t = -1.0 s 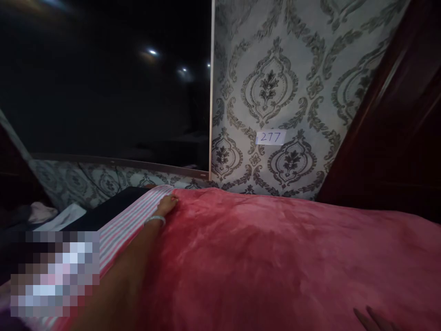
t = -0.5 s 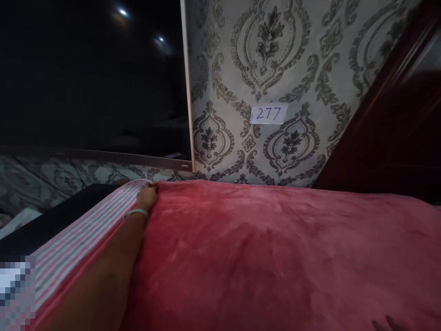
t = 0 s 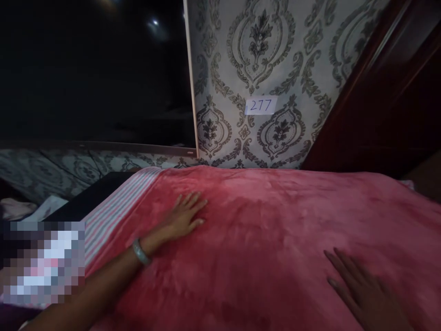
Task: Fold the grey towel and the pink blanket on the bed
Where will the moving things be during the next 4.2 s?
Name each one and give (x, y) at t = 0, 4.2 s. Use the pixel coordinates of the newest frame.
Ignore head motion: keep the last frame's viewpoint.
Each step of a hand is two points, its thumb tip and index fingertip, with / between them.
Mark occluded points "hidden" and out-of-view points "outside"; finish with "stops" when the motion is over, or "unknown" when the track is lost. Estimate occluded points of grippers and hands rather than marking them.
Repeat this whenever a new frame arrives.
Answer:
pink fleece blanket: (283, 248) (316, 291)
left hand: (199, 217)/(203, 200) (122, 243)/(124, 236)
right hand: (334, 284)/(328, 256) (327, 282)/(314, 262)

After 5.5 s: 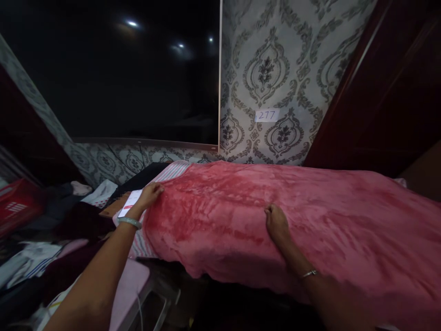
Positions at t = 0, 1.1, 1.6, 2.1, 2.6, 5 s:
pink fleece blanket: (289, 225) (295, 228) (306, 236) (311, 219) (310, 220) (252, 213)
left hand: (163, 189)/(164, 190) (156, 188)/(154, 191) (151, 163)/(147, 166) (155, 103)/(144, 109) (155, 121)/(152, 120) unknown
right hand: (267, 210)/(264, 214) (272, 218)/(273, 218) (303, 192)/(308, 200) (360, 143)/(376, 160) (340, 151)/(358, 166) (382, 208)/(367, 202)

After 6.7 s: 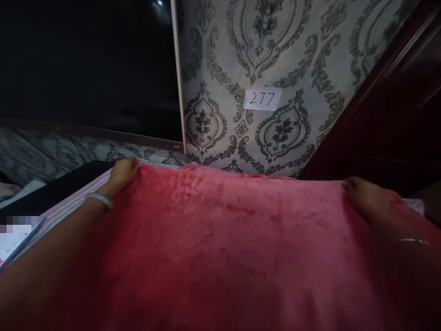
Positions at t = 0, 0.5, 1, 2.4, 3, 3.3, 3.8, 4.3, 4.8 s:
pink fleece blanket: (252, 248) (256, 245) (283, 272) (323, 328) outside outside (341, 327) (333, 322) (330, 329)
left hand: (141, 167)/(139, 168) (152, 178)/(147, 180) (104, 232)/(106, 224) (57, 290)/(52, 296) (50, 303)/(47, 304) (49, 310)/(50, 307) (58, 302)/(65, 265) (69, 272)/(74, 250) (62, 260)/(72, 231)

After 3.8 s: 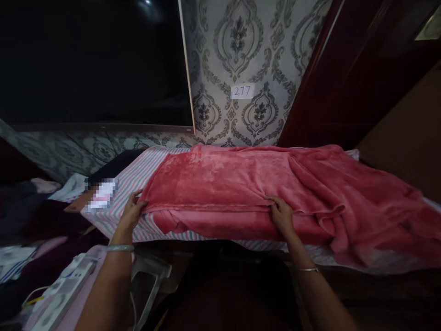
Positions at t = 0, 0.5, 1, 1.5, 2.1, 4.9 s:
pink fleece blanket: (276, 191) (273, 192) (271, 194) (267, 195) (263, 194) (249, 175)
left hand: (149, 200)/(143, 191) (148, 192)/(146, 185) (146, 184)/(144, 175) (135, 193)/(133, 187) (164, 190)/(161, 179) (226, 175)/(226, 167)
right hand: (273, 204)/(265, 199) (273, 204)/(265, 199) (262, 207)/(255, 195) (264, 214)/(249, 203) (230, 201)/(226, 191) (370, 211)/(371, 217)

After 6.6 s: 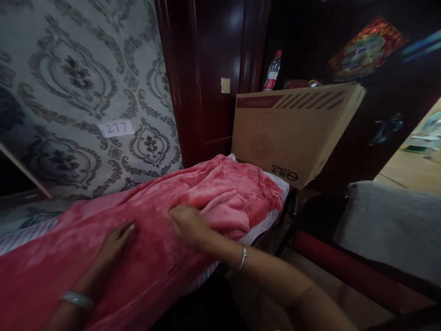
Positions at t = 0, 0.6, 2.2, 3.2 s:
pink fleece blanket: (152, 230) (138, 237) (131, 240) (109, 269)
left hand: (133, 226)/(135, 222) (185, 212)/(184, 207) (196, 189)/(196, 186) (180, 239)/(185, 236)
right hand: (173, 218)/(167, 222) (204, 234)/(193, 227) (229, 238)/(223, 237) (246, 207)/(242, 206)

